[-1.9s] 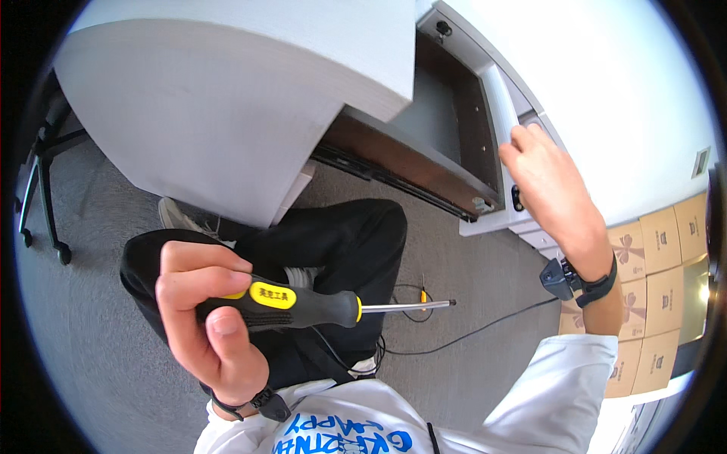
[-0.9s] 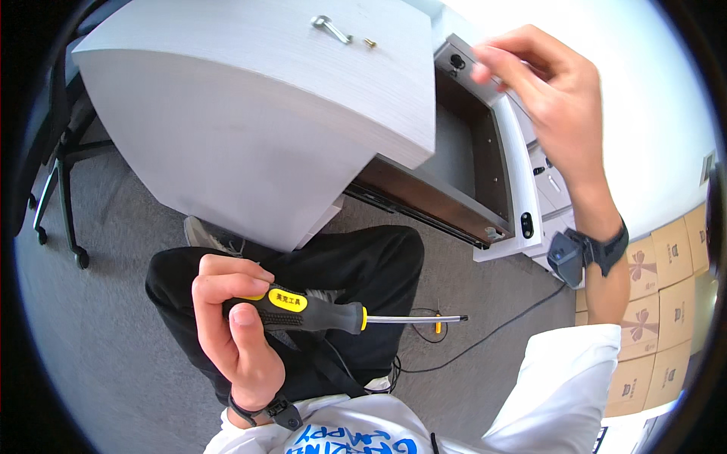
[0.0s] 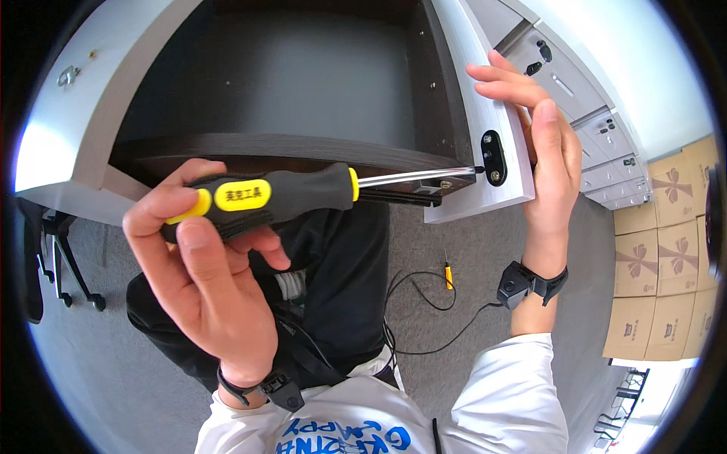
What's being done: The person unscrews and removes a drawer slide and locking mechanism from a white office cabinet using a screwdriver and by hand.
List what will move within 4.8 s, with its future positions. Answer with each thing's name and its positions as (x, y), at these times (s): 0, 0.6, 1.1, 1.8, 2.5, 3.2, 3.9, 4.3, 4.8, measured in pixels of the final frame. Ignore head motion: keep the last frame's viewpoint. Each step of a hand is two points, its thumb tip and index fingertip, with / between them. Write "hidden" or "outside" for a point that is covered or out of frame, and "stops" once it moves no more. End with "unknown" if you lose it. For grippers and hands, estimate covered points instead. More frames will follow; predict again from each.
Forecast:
black and yellow screwdriver: (318, 191) (327, 201) (326, 209) (330, 199) (303, 150) (296, 173) (305, 177) (298, 165) (299, 177)
left hand: (182, 233)/(197, 191) (189, 246)/(190, 201) (192, 250)/(193, 214) (192, 236)/(197, 200) (209, 168)/(169, 94) (171, 196)/(174, 132) (182, 196)/(170, 142) (167, 186)/(162, 129) (182, 220)/(167, 135)
right hand: (554, 101)/(487, 94) (532, 112)/(479, 111) (530, 115)/(483, 121) (527, 116)/(480, 122) (525, 112)/(474, 120) (522, 109)/(468, 121) (518, 122)/(464, 124) (515, 116)/(460, 120) (515, 118)/(465, 128)

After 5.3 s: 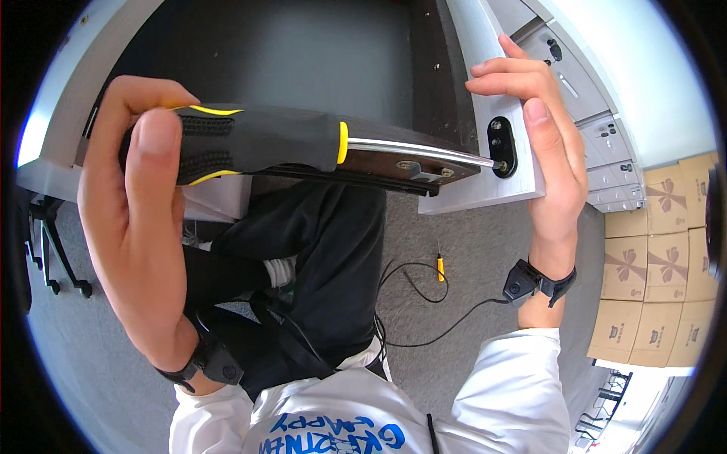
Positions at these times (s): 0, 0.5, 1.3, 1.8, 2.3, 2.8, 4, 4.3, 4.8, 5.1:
black and yellow screwdriver: (304, 141) (304, 163) (319, 151) (312, 152) (308, 149) (312, 146) (312, 146) (311, 136) (316, 139) (311, 142)
left hand: (171, 121)/(176, 95) (225, 211)/(170, 117) (204, 163)/(186, 113) (181, 190)/(151, 106) (167, 186)/(158, 110) (156, 192)/(155, 87) (155, 194)/(147, 89) (165, 130)/(154, 88) (148, 112)/(150, 93) (150, 198)/(151, 86)
right hand: (538, 110)/(481, 105) (498, 189)/(484, 115) (519, 175)/(518, 140) (516, 170)/(507, 129) (517, 169)/(502, 122) unknown

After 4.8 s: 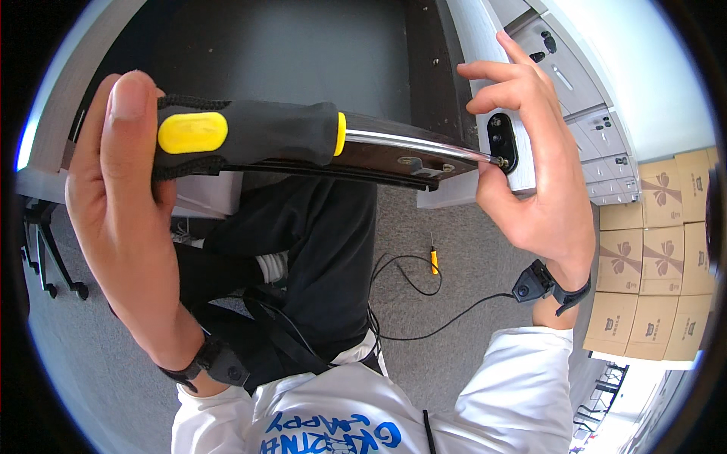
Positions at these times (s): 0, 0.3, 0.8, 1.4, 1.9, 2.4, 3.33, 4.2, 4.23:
black and yellow screwdriver: (298, 133) (288, 136) (287, 140) (284, 134) (242, 288) (202, 329) (192, 278) (308, 176) (309, 175)
left hand: (125, 114)/(131, 94) (126, 203)/(126, 88) (153, 198)/(140, 90) (97, 162)/(108, 128) (91, 295)/(124, 239) (98, 333)/(131, 281) (95, 278)/(130, 226) (139, 214)/(178, 161) (139, 215)/(177, 162)
right hand: (508, 165)/(487, 116) (510, 160)/(488, 114) (509, 156)/(501, 116) (510, 153)/(524, 162) (512, 153)/(523, 149) (520, 158)/(517, 141) (525, 166)/(525, 123) (489, 194)/(493, 109) (490, 192)/(494, 113)

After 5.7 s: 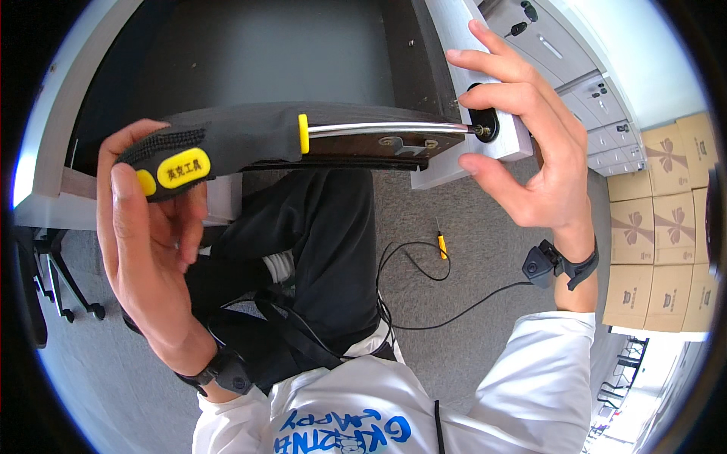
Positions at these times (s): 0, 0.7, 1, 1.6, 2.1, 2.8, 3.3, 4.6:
black and yellow screwdriver: (284, 135) (276, 131) (283, 140) (286, 146) (304, 169) (226, 232) (202, 278) (138, 333)
left hand: (127, 177)/(162, 134) (126, 160)/(143, 131) (118, 156)/(149, 153) (128, 170)/(145, 159) (124, 177)/(165, 149) (96, 261)/(124, 231) (93, 295)/(114, 266) (94, 331)/(108, 320)
right hand: (478, 152)/(475, 110) (478, 144)/(471, 108) (480, 142)/(472, 109) (484, 143)/(472, 111) (484, 143)/(474, 114) (498, 134)/(498, 131) (511, 143)/(490, 122) unknown

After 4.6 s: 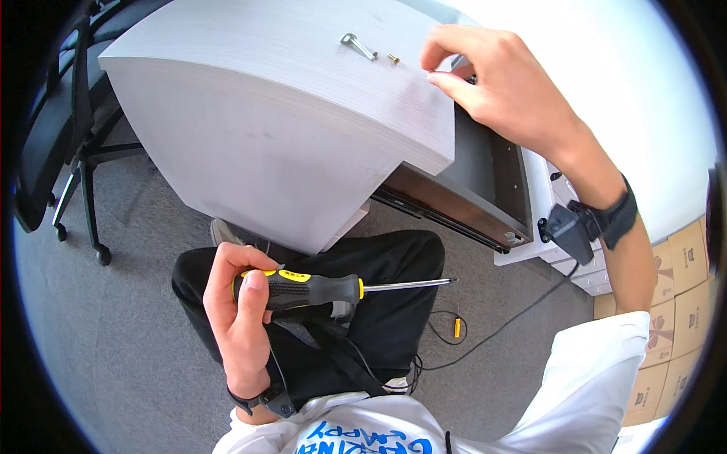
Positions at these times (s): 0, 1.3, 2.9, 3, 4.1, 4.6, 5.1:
black and yellow screwdriver: (338, 289) (384, 300) (389, 312) (390, 313) (471, 300) (514, 270) (522, 309)
small brass screw: (429, 73) (395, 53) stops
left hand: (254, 269)/(268, 269) (338, 261)/(325, 265) (360, 270)/(335, 273) (363, 271)/(337, 273) (465, 278)/(458, 273) (522, 256)/(527, 212) (527, 244)/(535, 216)
right hand: (445, 71)/(441, 65) (534, 240)/(545, 203) (543, 246)/(550, 233) stops

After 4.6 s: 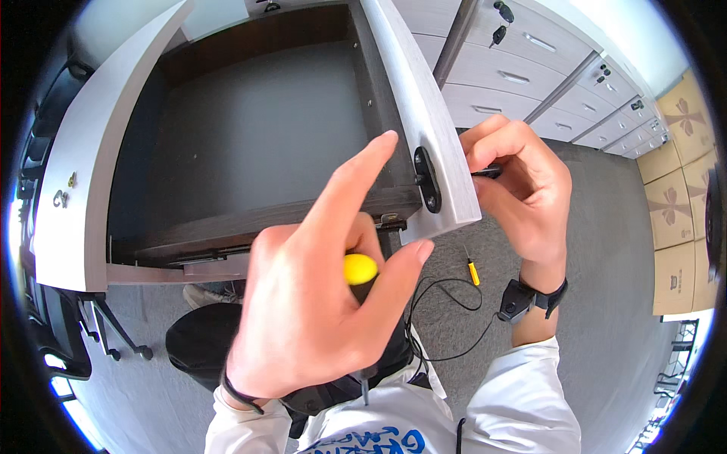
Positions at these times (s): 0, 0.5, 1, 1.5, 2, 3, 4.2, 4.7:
black and yellow screwdriver: (361, 306) (386, 382) (378, 382) (369, 380) (380, 286) (336, 288) (223, 383) (234, 384)
black drawer lock: (426, 179) (425, 178) (429, 176) (423, 178) (400, 179) (363, 185) (185, 301) (212, 313)
black-headed keys: (488, 171) (487, 175) (490, 177) (495, 174) (492, 182) (479, 232) hidden hidden
left hand: (392, 258)/(379, 155) (407, 222)/(406, 151) (402, 227)/(399, 165) (433, 229)/(426, 156) (368, 228)/(377, 162) (338, 235)/(331, 160) (178, 339)/(191, 268) (209, 345)/(213, 293)
right hand: (465, 187)/(471, 166) (466, 187)/(470, 165) (466, 190)/(471, 167) (473, 184)/(470, 165) (492, 179)/(484, 167) (484, 216)/(477, 206) (385, 192)/(387, 179) (425, 196)/(425, 184)

